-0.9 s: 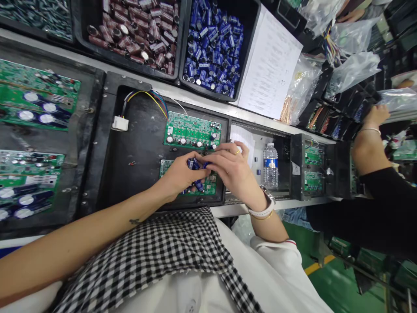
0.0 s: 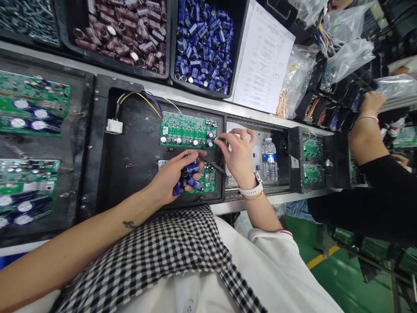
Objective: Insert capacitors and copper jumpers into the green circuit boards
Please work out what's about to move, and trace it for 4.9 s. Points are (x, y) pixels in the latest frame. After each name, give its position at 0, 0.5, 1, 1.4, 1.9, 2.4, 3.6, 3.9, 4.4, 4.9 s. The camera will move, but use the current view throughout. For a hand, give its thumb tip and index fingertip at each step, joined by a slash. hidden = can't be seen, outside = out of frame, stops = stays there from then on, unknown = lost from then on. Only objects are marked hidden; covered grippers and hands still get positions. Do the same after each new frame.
handful of blue capacitors: (188, 177) (188, 187) (178, 200) (174, 197) (182, 209) (179, 237) (182, 233) (182, 233) (183, 237) (182, 234)
blue capacitor: (216, 141) (210, 157) (217, 144) stops
blue capacitor: hidden hidden hidden hidden (192, 191) (208, 184) (208, 190) stops
blue capacitor: hidden hidden hidden hidden hidden hidden hidden hidden (225, 187) (220, 181)
left hand: (201, 153)/(205, 154) (202, 164)/(208, 164) (192, 172)/(197, 181) (188, 168)/(191, 180) (192, 182)/(196, 187) (202, 210)/(197, 221) (198, 216)/(202, 218) (198, 213)/(205, 214) (201, 219)/(207, 224) (201, 217)/(202, 225)
right hand: (216, 141)/(217, 140) (214, 157)/(213, 152) (222, 145)/(221, 145) (217, 146)/(217, 147) (198, 193)/(193, 185) (214, 186)/(204, 186) (214, 197)/(206, 191) (211, 208)/(201, 199) (221, 200)/(214, 193) (218, 188)/(213, 183)

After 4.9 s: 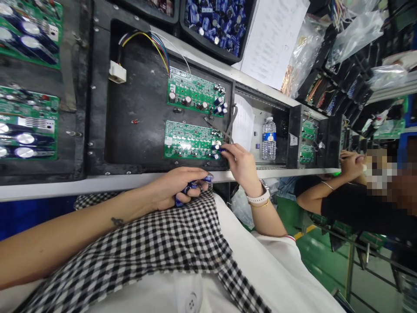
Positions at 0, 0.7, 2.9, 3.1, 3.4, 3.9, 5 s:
blue capacitor: (222, 152) (220, 151) (217, 161) (217, 161) (217, 161) hidden hidden
left hand: (209, 174)/(210, 181) (203, 163)/(205, 174) unknown

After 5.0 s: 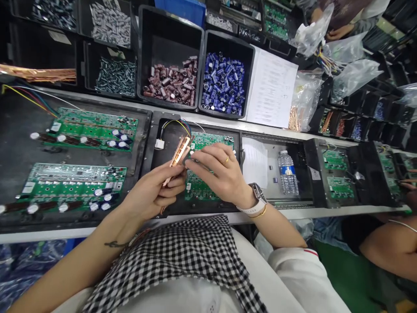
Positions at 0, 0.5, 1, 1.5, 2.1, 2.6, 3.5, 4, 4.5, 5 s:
bundle of copper jumpers: (179, 156) (145, 139) (165, 148) (165, 148) (182, 155) (176, 154) (179, 159) (180, 166) (179, 169) (191, 174)
copper jumper strip: hidden (201, 158) (206, 144) (206, 144) hidden hidden (212, 144) stops
copper jumper strip: hidden hidden hidden hidden (196, 166) (211, 151) (198, 165) (201, 182) (200, 182) hidden
left hand: (185, 165)/(181, 173) (163, 153)/(167, 155) (175, 158)/(172, 166) (179, 158)/(176, 163) (189, 164)/(189, 162) (181, 164)/(180, 164) (185, 171)/(182, 168) (177, 179)/(174, 183) (175, 182)/(168, 185) (188, 190)/(184, 193)
right hand: (198, 170)/(185, 170) (214, 150)/(206, 154) (214, 140)/(208, 145) (210, 145)/(204, 144) (199, 149)/(195, 145) (220, 136)/(209, 133) (198, 166)/(194, 167) (205, 181)/(198, 182) (205, 182)/(200, 182) (203, 202)/(194, 200)

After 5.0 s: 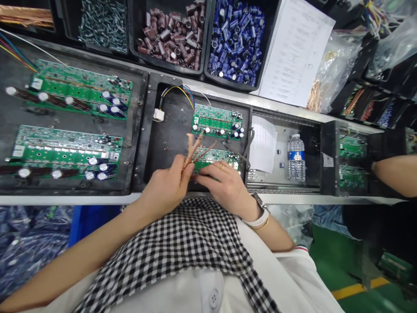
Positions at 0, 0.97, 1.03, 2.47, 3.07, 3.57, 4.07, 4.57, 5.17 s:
bundle of copper jumpers: (193, 150) (213, 138) (213, 141) hidden (291, 136) (188, 108) (140, 94) (192, 115) (180, 92)
copper jumper strip: hidden hidden hidden hidden hidden hidden hidden (218, 130) (216, 100)
black tray with two green circuit boards: (350, 161) (350, 161) (350, 161) (327, 161) (298, 155) (228, 156) (199, 144) stops
left hand: (189, 166)/(185, 169) (204, 143)/(197, 146) (207, 144)/(200, 145) unknown
right hand: (205, 179)/(195, 177) (223, 174)/(211, 171) (222, 174)/(211, 170) (305, 184)/(304, 181) (333, 160)/(330, 155) (289, 164)/(291, 147) (250, 157)/(255, 143) (232, 147)/(232, 130) (216, 103)/(210, 106)

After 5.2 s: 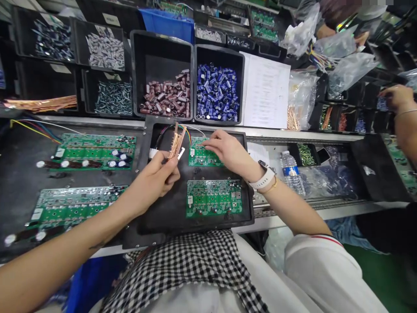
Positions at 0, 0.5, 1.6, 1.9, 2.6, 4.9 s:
bundle of copper jumpers: (175, 146) (173, 151) (177, 165) (180, 171) (187, 176) hidden
copper jumper strip: hidden hidden hidden (194, 167) (206, 190) (206, 194)
left hand: (179, 158)/(176, 164) (180, 161)/(177, 167) (186, 173)/(181, 182) (190, 181)/(187, 190) (184, 188)/(188, 186) unknown
right hand: (206, 146)/(201, 148) (208, 145)/(202, 150) (228, 155)/(217, 160) (221, 165)/(209, 165) (221, 193)/(210, 192) (225, 202)/(213, 197)

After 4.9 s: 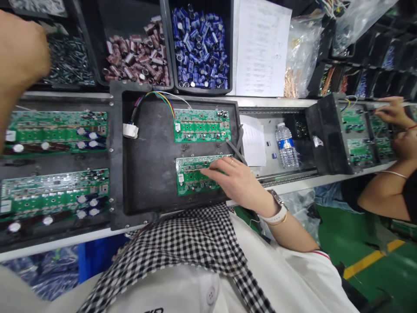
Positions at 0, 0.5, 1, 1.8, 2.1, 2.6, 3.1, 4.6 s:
handful of blue capacitors: hidden hidden hidden hidden hidden hidden (208, 65) (203, 169)
right hand: (216, 177)/(203, 173) (216, 121)/(211, 122) (231, 110)/(227, 116) (228, 132)/(225, 133) (243, 160)/(238, 161) (242, 158)/(236, 162) (240, 160)/(234, 164) (227, 125)/(222, 126)

